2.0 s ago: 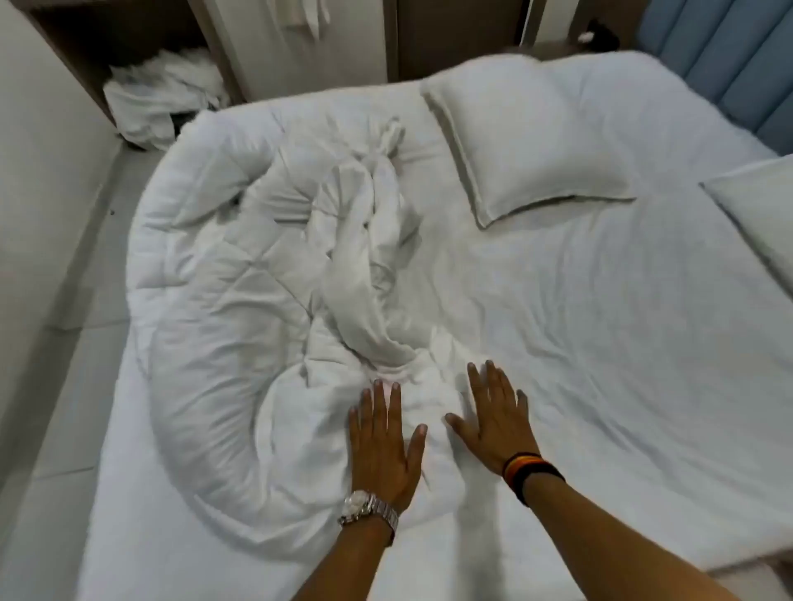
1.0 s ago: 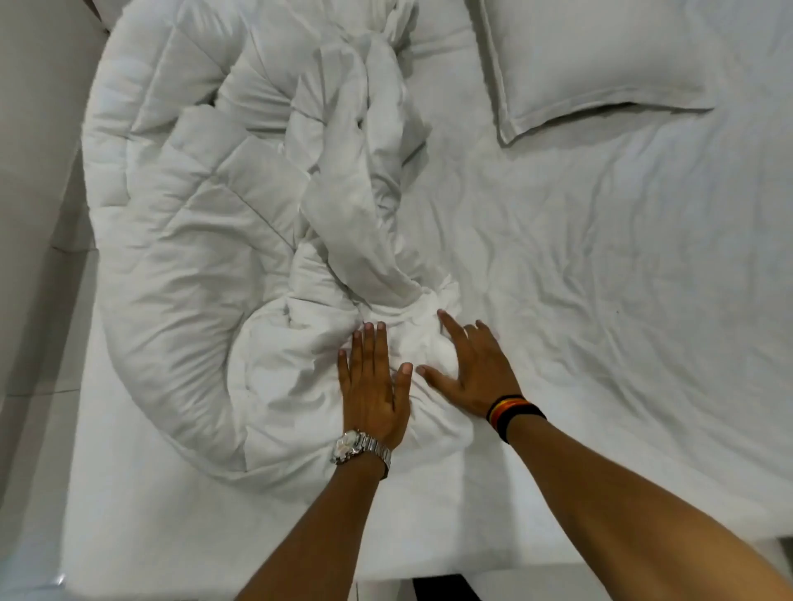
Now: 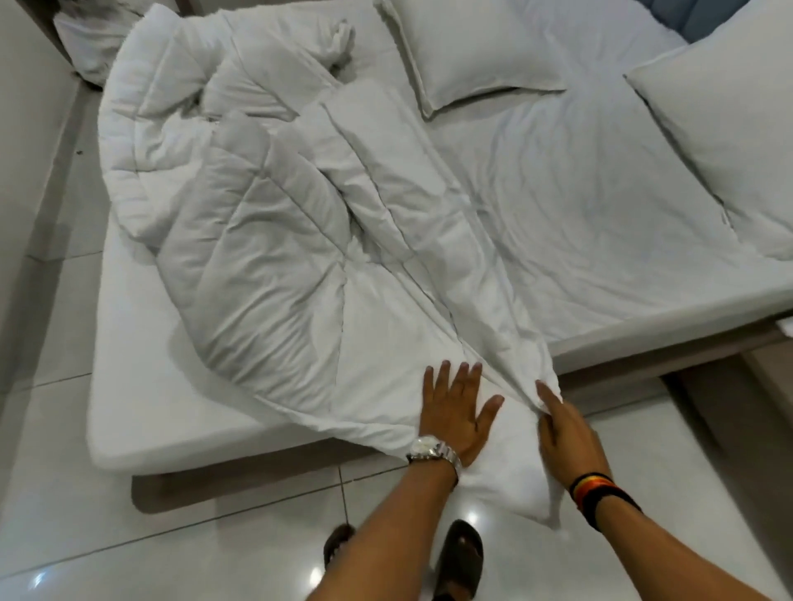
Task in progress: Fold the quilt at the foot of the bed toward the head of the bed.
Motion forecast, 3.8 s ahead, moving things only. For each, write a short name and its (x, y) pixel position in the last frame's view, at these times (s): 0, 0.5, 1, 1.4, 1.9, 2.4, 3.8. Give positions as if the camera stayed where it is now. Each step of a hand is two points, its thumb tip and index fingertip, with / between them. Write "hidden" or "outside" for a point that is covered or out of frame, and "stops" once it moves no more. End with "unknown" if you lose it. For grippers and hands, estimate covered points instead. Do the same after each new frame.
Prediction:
white quilt: (328, 254) (312, 241) (271, 223) (264, 293) (250, 284) (251, 247) (202, 195)
left hand: (496, 397)/(476, 364) (237, 331)/(183, 318) (243, 309)/(190, 271) (97, 470)/outside (140, 422)/(76, 421) (83, 358)/(70, 383) (102, 169)/(68, 178)
right hand: (544, 419)/(543, 383) (371, 346)/(381, 307) (258, 314)/(279, 274) (209, 382)/(221, 336) (248, 394)/(260, 355) (213, 332)/(224, 301) (142, 209)/(167, 187)

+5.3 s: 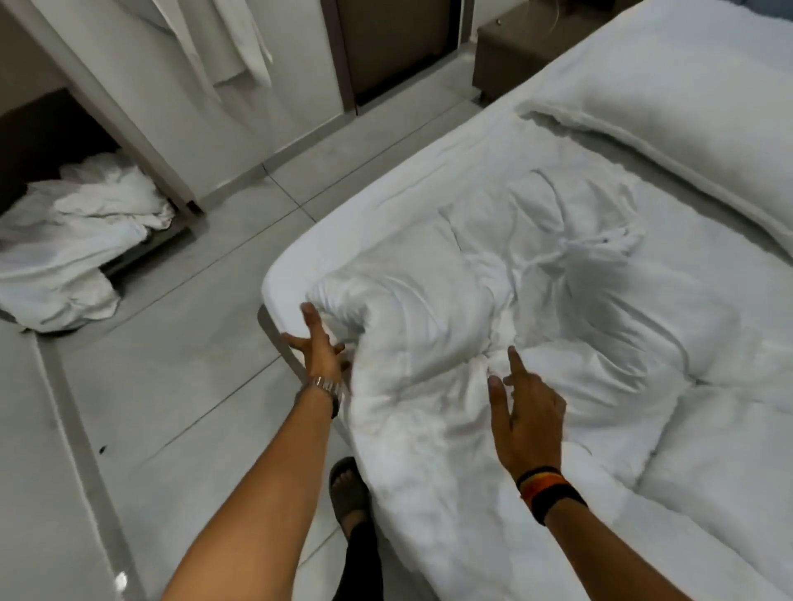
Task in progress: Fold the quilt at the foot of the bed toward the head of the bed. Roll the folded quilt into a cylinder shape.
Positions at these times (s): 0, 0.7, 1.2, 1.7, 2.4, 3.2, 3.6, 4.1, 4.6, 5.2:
white quilt: (545, 372) (438, 274) (384, 239) (383, 222) (431, 195) (471, 171) (410, 145) (400, 129) (416, 130) (423, 157)
left hand: (303, 300)/(295, 331) (266, 192)/(213, 178) (329, 178)/(311, 170) (332, 148)/(328, 117) (415, 102)/(432, 88) (420, 123)/(487, 116) (420, 123)/(475, 106) (434, 65)/(466, 95) (415, 96)/(452, 95) (409, 112)/(441, 102)
right hand: (498, 376)/(515, 346) (339, 257)/(369, 231) (363, 205)/(398, 198) (370, 178)/(403, 175) (404, 152)/(437, 163) (445, 156)/(467, 175) (403, 130)/(418, 157) (391, 126)/(405, 156) (399, 121)/(413, 156) (351, 154)/(360, 179)

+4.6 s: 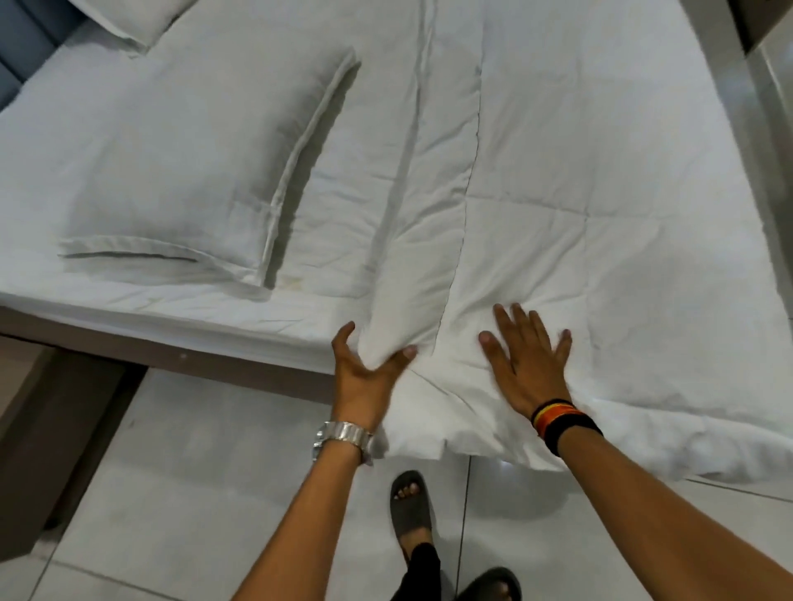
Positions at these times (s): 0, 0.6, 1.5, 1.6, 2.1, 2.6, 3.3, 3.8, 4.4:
white quilt: (570, 223) (574, 216) (681, 237) (680, 236) (652, 259) (606, 239) (623, 256) (572, 299) (520, 324)
left hand: (416, 356)/(358, 326) (410, 383)/(355, 355) (641, 363)/(585, 319) (654, 367)/(594, 321) (656, 455)/(596, 391) (426, 334)/(360, 322) (433, 329)/(378, 320) (385, 406)/(311, 386) (383, 443)/(379, 456)
right hand: (489, 334)/(498, 307) (555, 401)/(567, 366) outside (782, 425)/outside outside (709, 383)/(764, 370) (748, 383)/outside (685, 456)/(758, 443) (615, 485)/(592, 507)

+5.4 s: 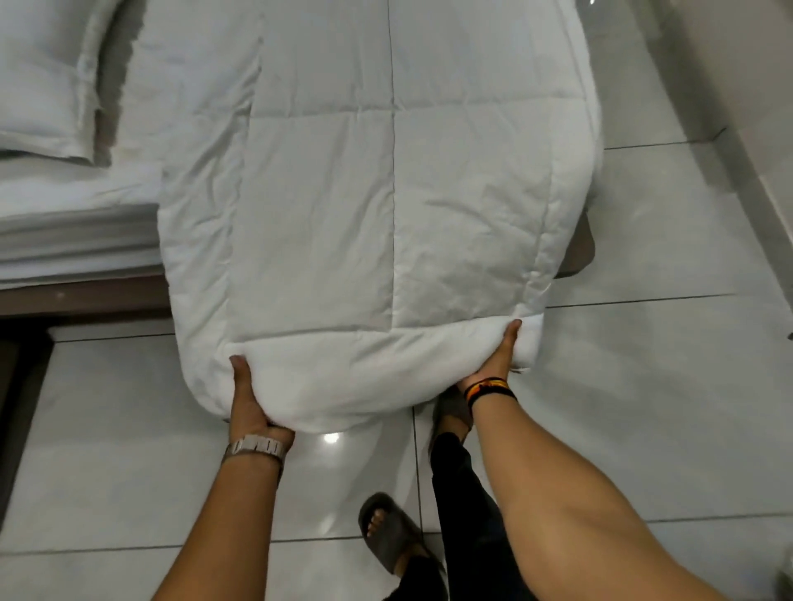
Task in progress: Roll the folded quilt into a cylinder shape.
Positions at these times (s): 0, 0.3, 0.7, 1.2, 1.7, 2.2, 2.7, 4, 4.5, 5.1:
white quilt: (384, 161) (370, 100) outside outside outside outside outside outside outside outside
left hand: (240, 354)/(276, 352) (208, 325)/(163, 408) outside (201, 115)/(176, 182) (180, 75)/(201, 164) (77, 155)/(130, 218) outside (96, 65)/(125, 185) outside outside/(248, 0)
right hand: (518, 316)/(471, 314) (582, 304)/(589, 358) outside (532, 81)/(594, 160) (537, 51)/(566, 142) (570, 79)/(643, 201) outside (622, 4)/(634, 156) outside/(535, 38) outside

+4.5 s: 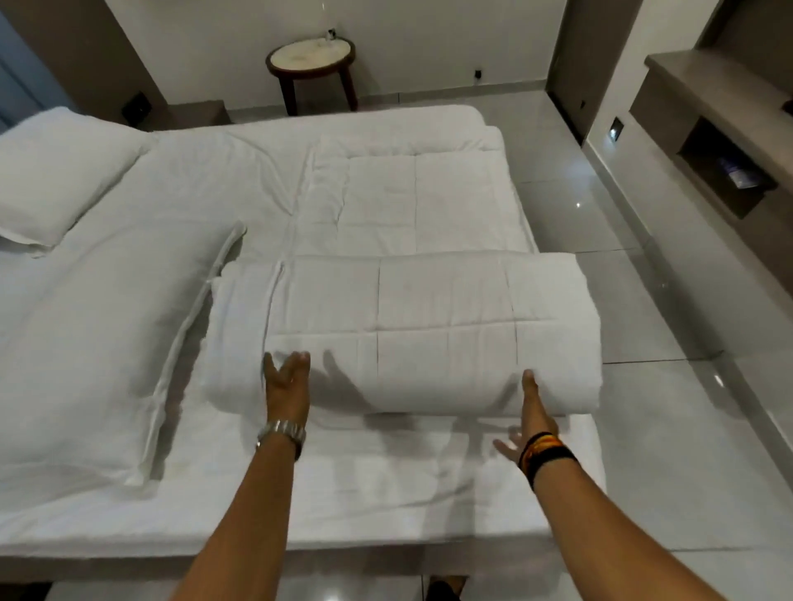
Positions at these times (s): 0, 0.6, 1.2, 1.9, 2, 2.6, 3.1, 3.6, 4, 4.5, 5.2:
white quilt: (403, 304) (413, 290) (416, 465) (406, 322) (405, 321) (400, 318) (412, 338) (416, 426) (408, 353) (415, 325) (412, 329)
left hand: (305, 356)/(266, 359) (307, 339)/(299, 351) (244, 510)/(167, 583) (363, 312)/(342, 295) (352, 315)/(333, 298) (257, 354)/(277, 405) (293, 376)/(255, 440) (268, 422)/(213, 420) (347, 335)/(319, 302) (365, 278)/(335, 268) (355, 296)/(319, 282)
right hand: (526, 370)/(532, 410) (503, 319)/(510, 339) (601, 455)/(621, 481) (467, 312)/(488, 292) (473, 312)/(493, 292) (516, 327)/(553, 403) (517, 343)/(560, 405) (547, 389)/(605, 384) (481, 321)/(506, 283) (442, 266)/(461, 244) (423, 294)/(432, 262)

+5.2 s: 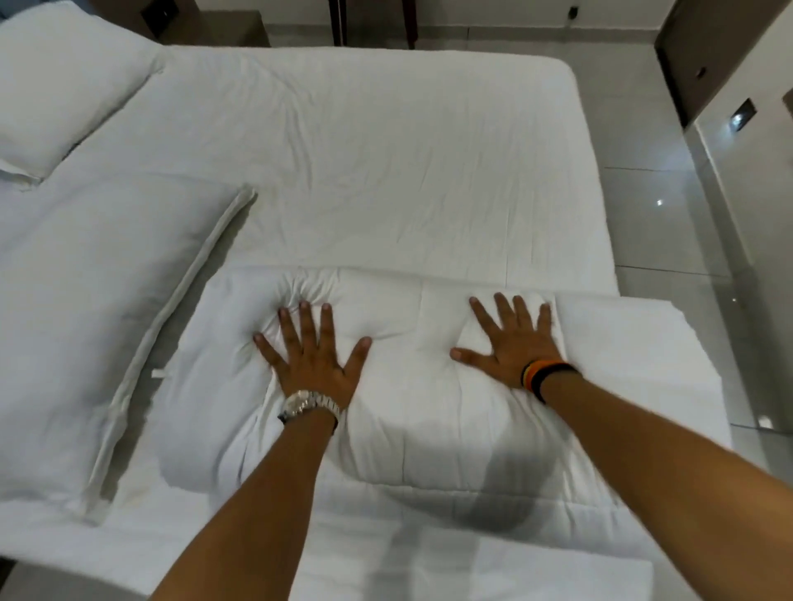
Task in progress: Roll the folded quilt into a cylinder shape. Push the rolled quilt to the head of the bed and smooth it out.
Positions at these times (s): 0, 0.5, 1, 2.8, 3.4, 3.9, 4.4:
white quilt: (434, 397) (440, 437) (450, 420) outside outside outside outside
left hand: (364, 340)/(322, 307) (385, 446)/(305, 454) (405, 479)/(381, 545) outside outside outside outside
right hand: (457, 352)/(477, 299) (421, 311)/(443, 281) (443, 323)/(468, 305) outside outside outside outside

